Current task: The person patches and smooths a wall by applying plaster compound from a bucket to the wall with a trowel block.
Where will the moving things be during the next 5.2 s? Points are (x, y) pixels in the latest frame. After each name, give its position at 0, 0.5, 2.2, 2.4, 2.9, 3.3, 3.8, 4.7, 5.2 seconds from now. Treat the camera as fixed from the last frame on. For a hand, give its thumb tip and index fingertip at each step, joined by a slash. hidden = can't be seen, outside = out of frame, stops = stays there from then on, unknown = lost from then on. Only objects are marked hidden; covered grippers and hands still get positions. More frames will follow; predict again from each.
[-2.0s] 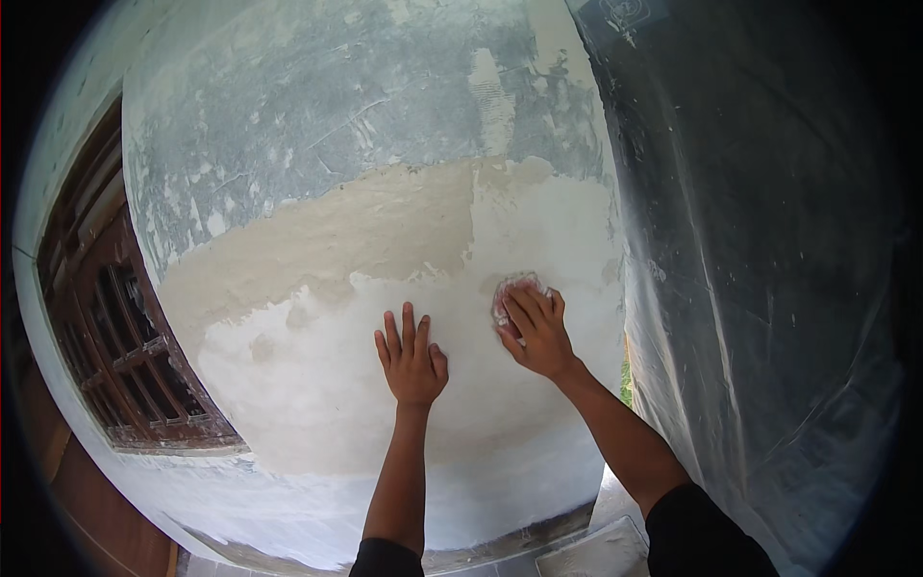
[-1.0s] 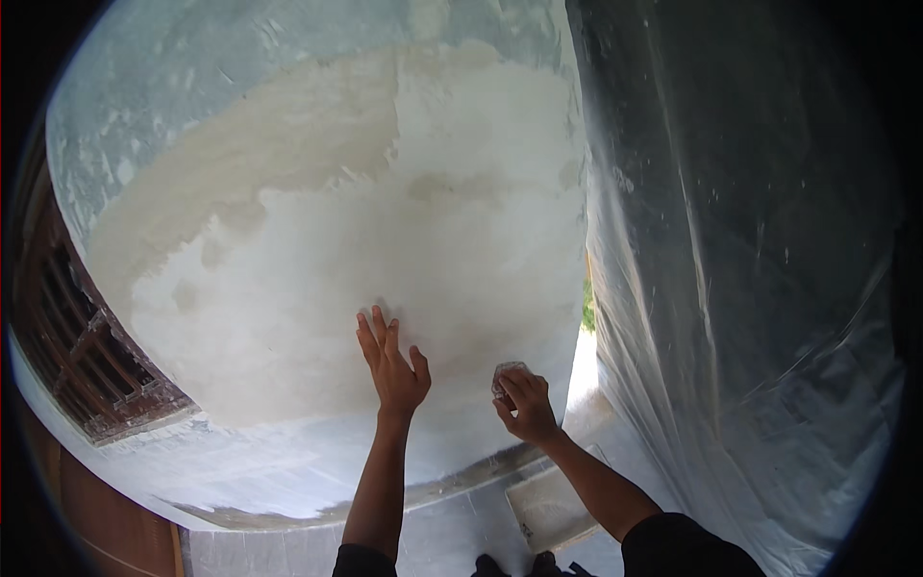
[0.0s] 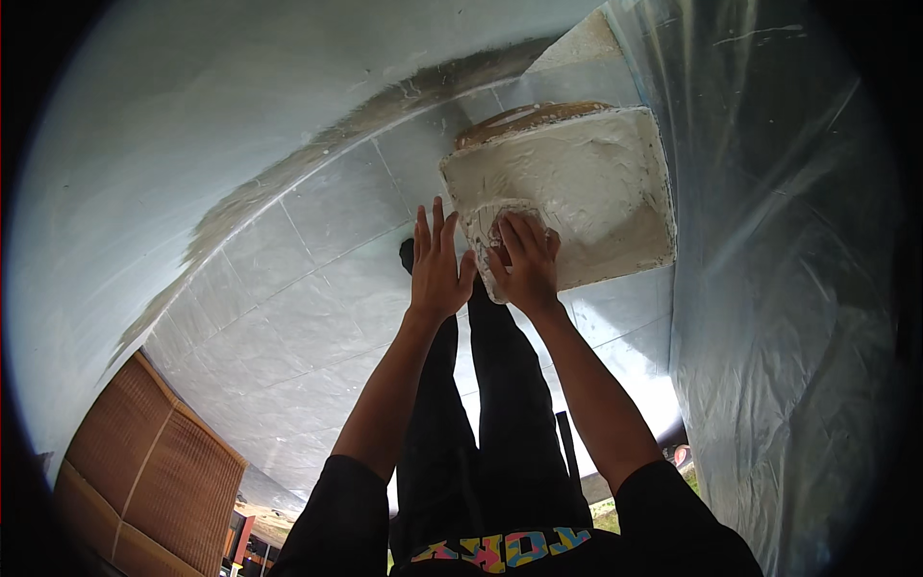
red plastic plaster scraper: (513, 237) (509, 226) (537, 239) (537, 233) (540, 237) (537, 223) (536, 232) (599, 151) hidden
left hand: (468, 252)/(453, 212) (476, 249)/(455, 210) (466, 253)/(450, 216) (463, 251)/(446, 215) (473, 254)/(458, 217) (463, 254)/(447, 216) (462, 253)/(446, 218) (394, 185)/(329, 78) unknown
right hand: (489, 253)/(502, 221) (487, 246)/(495, 216) (512, 242)/(528, 225) (520, 235)/(539, 219) (524, 235)/(542, 225) (517, 225)/(535, 211) (515, 235)/(532, 218) (705, 121)/(615, 65) unknown

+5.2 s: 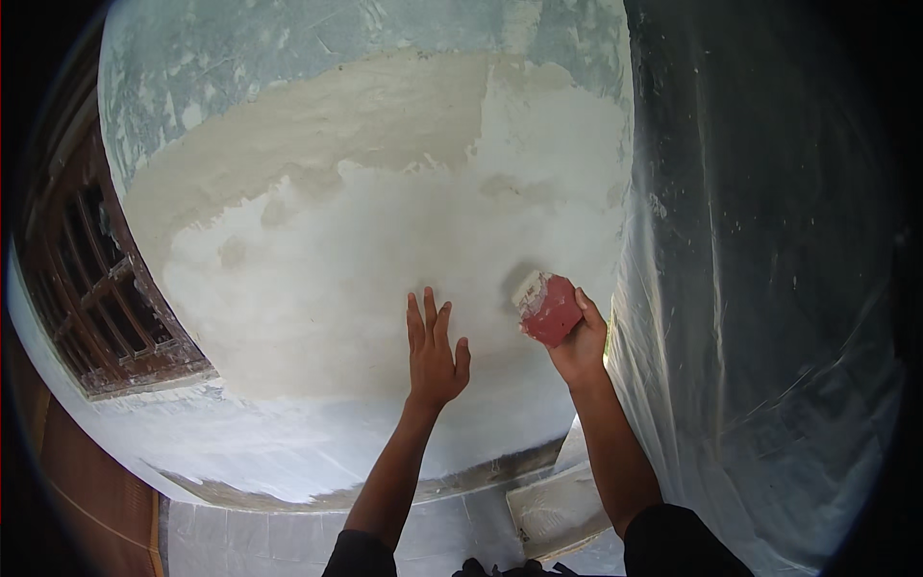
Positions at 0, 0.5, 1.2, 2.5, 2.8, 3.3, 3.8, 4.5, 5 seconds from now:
red plastic plaster scraper: (547, 309) (527, 90) (503, 125) (508, 155) (495, 93) (507, 94) (488, 101) (493, 195) (481, 168)
left hand: (462, 339)/(448, 304) (421, 244)/(414, 212) (419, 250)/(411, 219) unknown
right hand: (583, 290)/(556, 281) (518, 94)/(516, 81) (489, 145)/(494, 108) (494, 182)/(498, 145) (479, 119)/(487, 80) (489, 117)/(502, 80) (468, 126)/(478, 89) (474, 220)/(476, 183) (462, 193)/(469, 154)

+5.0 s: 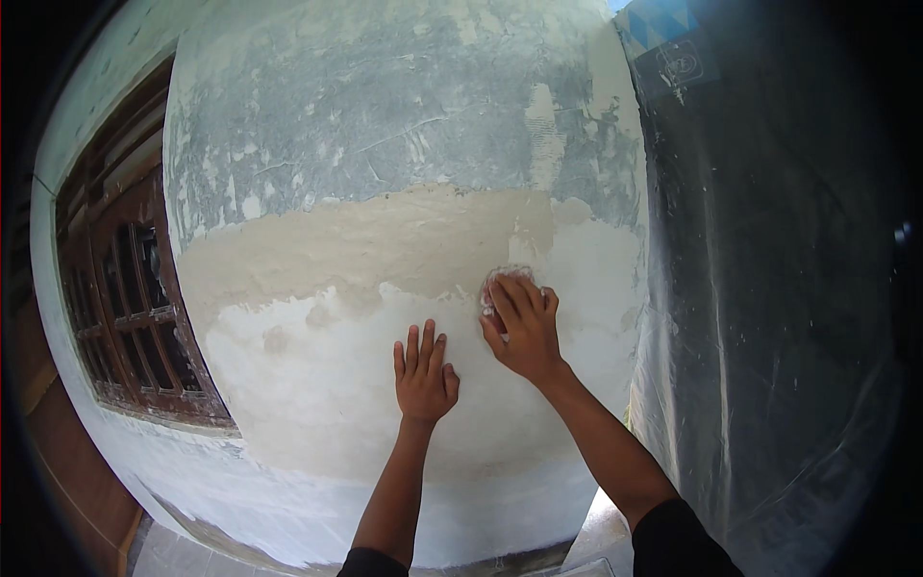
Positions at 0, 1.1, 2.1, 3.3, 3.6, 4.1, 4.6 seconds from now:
red plastic plaster scraper: (505, 299) (521, 310) (520, 334) (515, 228) (511, 300) (515, 305) (508, 331)
right hand: (487, 320)/(494, 286) (503, 334)/(509, 300) (504, 358)/(504, 329) (499, 238)/(511, 205) (496, 321)/(499, 291) (497, 326)/(503, 295) (492, 363)/(494, 330)

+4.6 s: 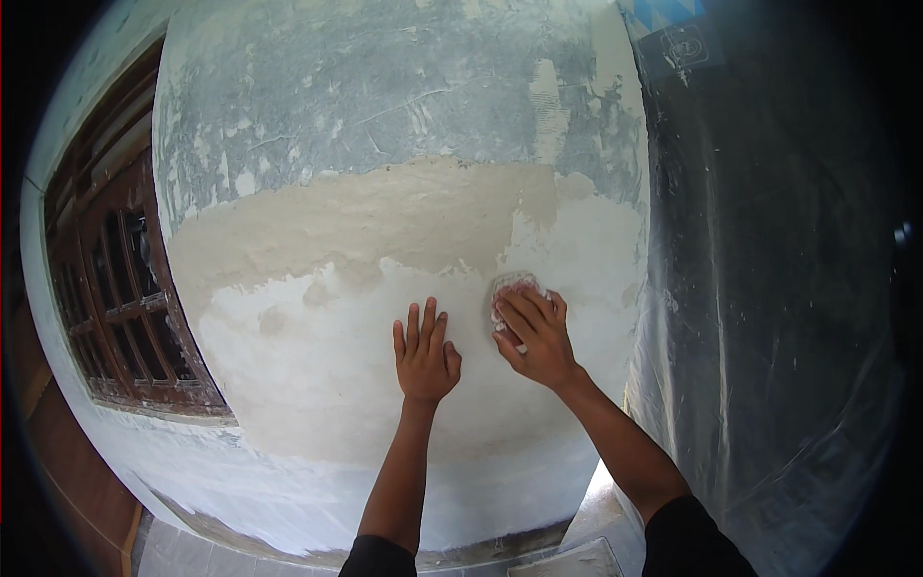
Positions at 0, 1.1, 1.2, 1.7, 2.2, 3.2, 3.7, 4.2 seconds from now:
red plastic plaster scraper: (513, 306) (564, 574) outside outside outside outside outside outside
left hand: (446, 343)/(442, 315) (498, 564)/(501, 541) outside/(502, 567) outside outside outside outside unknown
right hand: (497, 338)/(500, 304) outside/(558, 571) outside outside outside outside outside outside

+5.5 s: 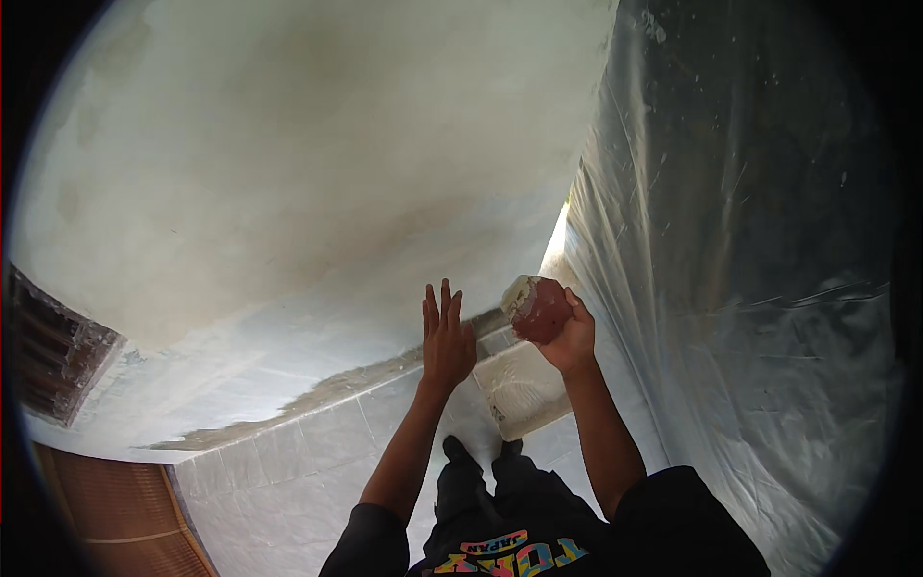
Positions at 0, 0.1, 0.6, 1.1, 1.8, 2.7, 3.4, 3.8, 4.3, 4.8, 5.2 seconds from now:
red plastic plaster scraper: (535, 309) (531, 272) outside outside outside outside outside (391, 10) (396, 19) (425, 0) outside
left hand: (465, 327)/(456, 292) (451, 296)/(443, 259) (289, 108)/(270, 61) unknown
right hand: (570, 290)/(540, 281) (568, 251)/(533, 239) outside outside outside outside outside (365, 54)/outside (374, 41)/outside (406, 31)/outside outside

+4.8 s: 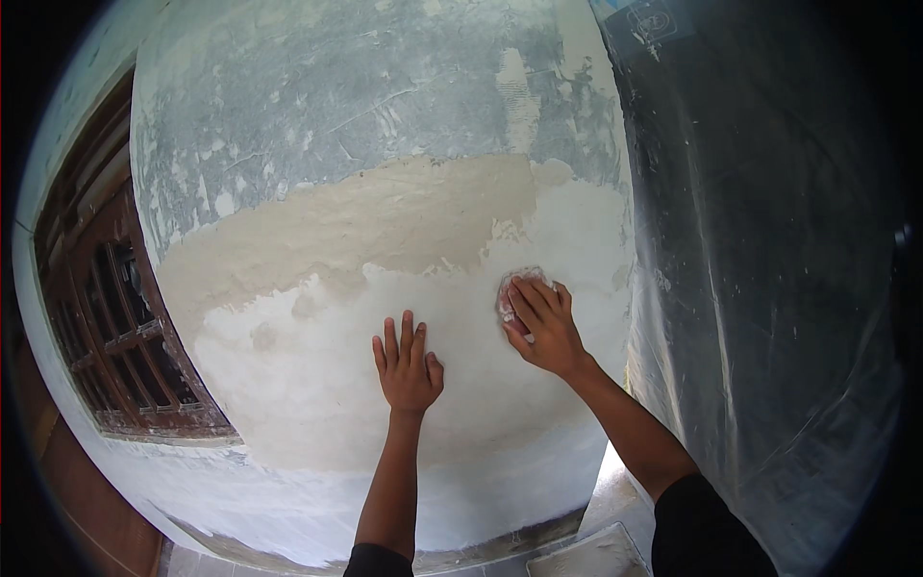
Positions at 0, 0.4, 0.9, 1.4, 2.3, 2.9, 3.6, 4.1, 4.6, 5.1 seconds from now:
red plastic plaster scraper: (521, 300) (501, 233) (490, 244) (508, 214) (519, 206) (494, 191) (514, 300) (536, 524) outside outside
right hand: (509, 318)/(513, 282) (487, 262)/(495, 224) (471, 273)/(476, 236) (489, 249)/(496, 210) (501, 235)/(511, 195) (476, 220)/(485, 181) (494, 326)/(504, 290) (527, 534)/(532, 515) outside outside

